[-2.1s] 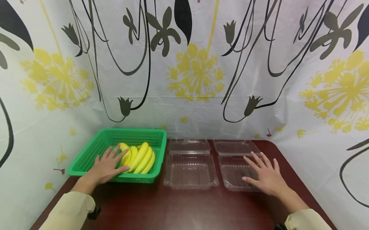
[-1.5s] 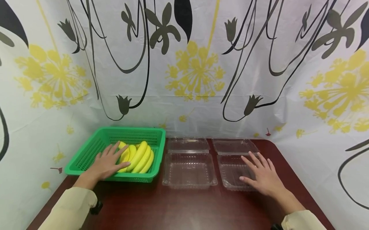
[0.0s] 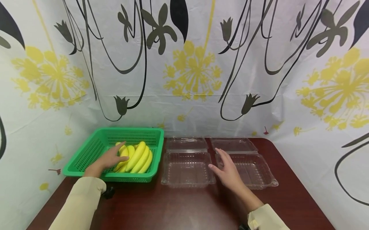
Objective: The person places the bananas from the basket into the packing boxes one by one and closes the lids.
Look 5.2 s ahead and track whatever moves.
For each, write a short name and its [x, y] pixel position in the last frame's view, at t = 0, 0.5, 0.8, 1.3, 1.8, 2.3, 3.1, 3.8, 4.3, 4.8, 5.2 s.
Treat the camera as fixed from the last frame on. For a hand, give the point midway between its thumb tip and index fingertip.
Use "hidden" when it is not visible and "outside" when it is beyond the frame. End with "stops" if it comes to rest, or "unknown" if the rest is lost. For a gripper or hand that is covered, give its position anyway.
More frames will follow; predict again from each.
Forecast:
bunch of yellow bananas: [125, 155] [125, 155] [125, 155] [125, 155] [125, 155] [124, 152] [131, 141] [146, 140] [158, 140] [169, 141] [180, 141]
left hand: [131, 150] [130, 152] [131, 152] [130, 152] [128, 151] [125, 147] [130, 136] [144, 136] [156, 136] [166, 138] [175, 141]
right hand: [215, 157] [209, 161] [207, 164] [204, 171] [206, 173] stops

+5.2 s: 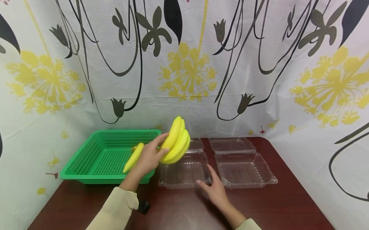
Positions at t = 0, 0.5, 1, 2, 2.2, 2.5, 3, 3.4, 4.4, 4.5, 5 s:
bunch of yellow bananas: [176, 141] [187, 150] [191, 160] [190, 171] [190, 171] [189, 171] [187, 174] stops
left hand: [172, 141] [182, 149] [187, 158] [188, 166] [187, 166] [182, 166] [175, 169] [172, 170] [171, 173] stops

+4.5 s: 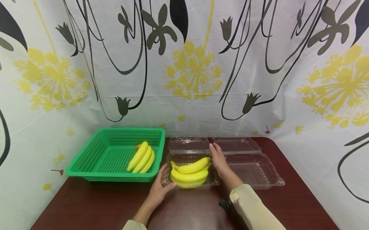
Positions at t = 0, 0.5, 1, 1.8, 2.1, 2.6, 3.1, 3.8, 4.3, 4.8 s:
right hand: [215, 143] [217, 141] [220, 141] [223, 142] [224, 141] [224, 142] [223, 145] [218, 158] [219, 166] [221, 170]

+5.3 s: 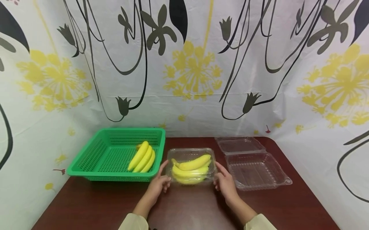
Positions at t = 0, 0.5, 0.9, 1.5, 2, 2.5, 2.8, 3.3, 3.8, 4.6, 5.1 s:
bunch of yellow bananas: [191, 170] [191, 166] [191, 165] [192, 165] [192, 165] [191, 165] [191, 163] [191, 160] stops
clear plastic clamshell box: [191, 166] [191, 163] [192, 162] [192, 162] [192, 161] [192, 161] [192, 160] [191, 157] stops
left hand: [173, 169] [173, 167] [174, 166] [174, 166] [174, 166] [174, 165] [174, 164] [173, 161] [173, 161] [183, 164] [181, 163]
right hand: [219, 169] [219, 165] [219, 163] [220, 165] [219, 165] [219, 164] [219, 163] [218, 159] [218, 161] [217, 160] [226, 156]

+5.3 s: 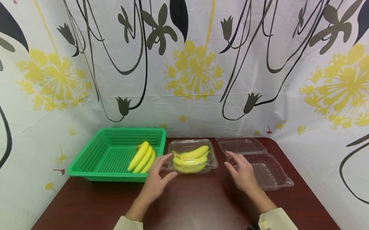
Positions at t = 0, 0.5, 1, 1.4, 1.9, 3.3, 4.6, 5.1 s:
bunch of yellow bananas: [142, 158] [142, 158] [142, 158] [142, 158] [142, 158] [144, 158] [143, 149] [149, 140]
clear plastic clamshell box: [255, 165] [255, 165] [255, 165] [255, 165] [255, 165] [248, 167] [238, 168] [235, 167]
left hand: [178, 163] [167, 157] [155, 153] [148, 150] [144, 149] [144, 153] [141, 145] [146, 138]
right hand: [229, 157] [238, 157] [246, 157] [257, 157] [266, 158] [275, 165] [265, 163] [263, 164]

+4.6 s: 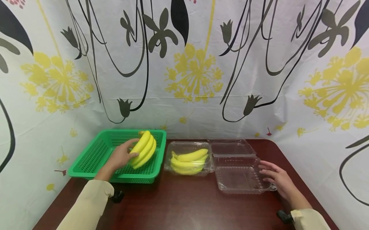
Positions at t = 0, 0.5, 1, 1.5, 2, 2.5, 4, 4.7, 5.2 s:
bunch of yellow bananas: [144, 149] [149, 141] [159, 136] [172, 137] [182, 143] [194, 147] [232, 166] [236, 173] [235, 178]
left hand: [142, 147] [146, 139] [154, 136] [166, 137] [175, 144] [187, 148] [227, 165] [231, 169] [230, 170]

